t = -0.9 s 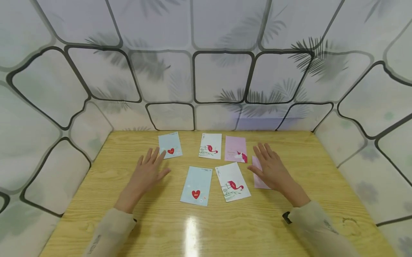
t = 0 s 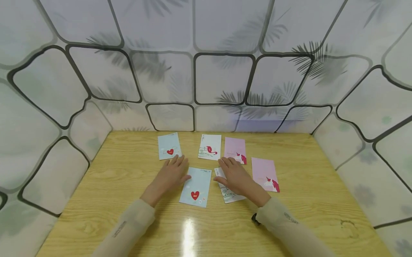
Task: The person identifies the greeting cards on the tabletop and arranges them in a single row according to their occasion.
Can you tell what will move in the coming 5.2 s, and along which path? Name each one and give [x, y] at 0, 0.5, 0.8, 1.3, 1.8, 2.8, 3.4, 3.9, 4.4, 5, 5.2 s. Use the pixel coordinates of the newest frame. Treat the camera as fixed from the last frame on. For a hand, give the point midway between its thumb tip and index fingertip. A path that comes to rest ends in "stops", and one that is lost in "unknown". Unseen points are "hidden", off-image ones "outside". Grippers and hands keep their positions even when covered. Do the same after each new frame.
light blue heart card: [196, 187] [196, 187] [196, 187] [195, 187] [196, 186] [191, 182] [174, 176] [154, 176] [137, 177] [131, 184] [131, 186]
left hand: [189, 168] [192, 170] [192, 171] [192, 172] [190, 172] [186, 161] [168, 153] [148, 152] [133, 155] [128, 162] [128, 164]
right hand: [217, 169] [209, 174] [208, 177] [208, 177] [207, 175] [205, 168] [190, 159] [171, 159] [155, 162] [150, 169] [151, 171]

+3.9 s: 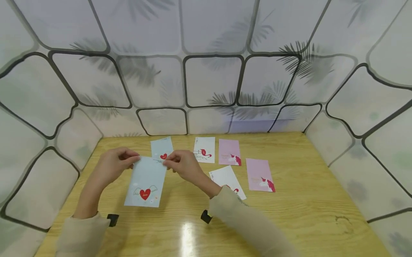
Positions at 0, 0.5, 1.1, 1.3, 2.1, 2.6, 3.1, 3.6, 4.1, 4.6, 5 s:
light blue heart card: [146, 182] [129, 183] [124, 191] [124, 193] [126, 199] [125, 200] [125, 200] [120, 201] stops
left hand: [140, 158] [124, 161] [120, 169] [120, 171] [120, 181] [119, 183] [119, 182] [117, 178] [119, 176] [123, 175] [126, 172]
right hand: [164, 163] [148, 167] [143, 175] [143, 177] [144, 181] [143, 181] [143, 181] [143, 180] stops

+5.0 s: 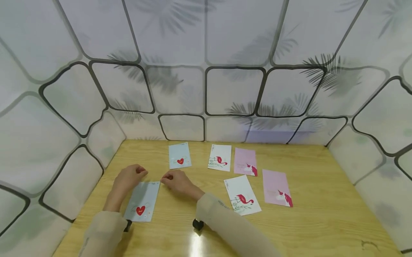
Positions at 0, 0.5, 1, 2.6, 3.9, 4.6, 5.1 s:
left hand: [145, 173] [153, 161] [161, 151] [172, 154] [176, 157] [174, 146] [172, 142]
right hand: [162, 180] [177, 164] [190, 154] [187, 152] [188, 149] [189, 144] [189, 142]

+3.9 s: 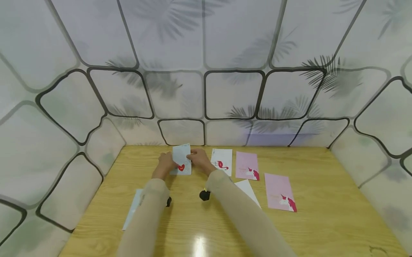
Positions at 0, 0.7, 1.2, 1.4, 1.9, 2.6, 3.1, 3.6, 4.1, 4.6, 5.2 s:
light blue heart card: [182, 159] [180, 158] [180, 160] [180, 161] [179, 170] [178, 180] [179, 187] [177, 196] [176, 201] [175, 203] [174, 205]
left hand: [177, 162] [174, 151] [172, 147] [172, 147] [170, 152] [169, 161] [169, 168] [168, 176] [168, 180] [168, 184] [167, 185]
right hand: [188, 153] [189, 148] [189, 147] [189, 147] [188, 151] [188, 162] [188, 168] [188, 176] [187, 182] [186, 185] [185, 186]

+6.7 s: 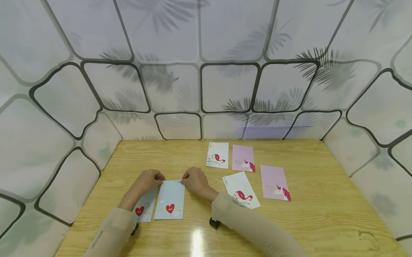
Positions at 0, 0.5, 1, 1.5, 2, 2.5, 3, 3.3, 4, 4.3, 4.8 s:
left hand: [164, 181] [164, 178] [171, 169] [185, 162] [205, 161] [219, 169] [225, 177] [227, 181] [228, 181] [229, 180] [226, 175]
right hand: [182, 181] [183, 178] [196, 168] [218, 159] [237, 158] [245, 165] [243, 173] stops

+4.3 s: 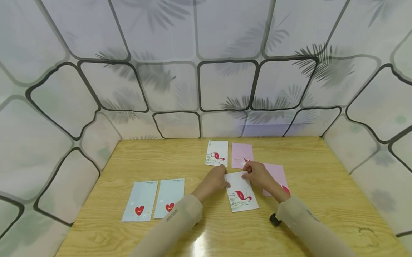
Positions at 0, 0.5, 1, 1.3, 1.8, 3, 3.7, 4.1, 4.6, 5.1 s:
white flamingo card: [241, 191] [236, 193] [225, 196] [215, 195] [207, 194] [202, 196] stops
left hand: [228, 179] [225, 174] [215, 174] [207, 171] [197, 171] [193, 175] stops
right hand: [243, 174] [243, 174] [234, 173] [226, 172] [216, 171] [211, 176] stops

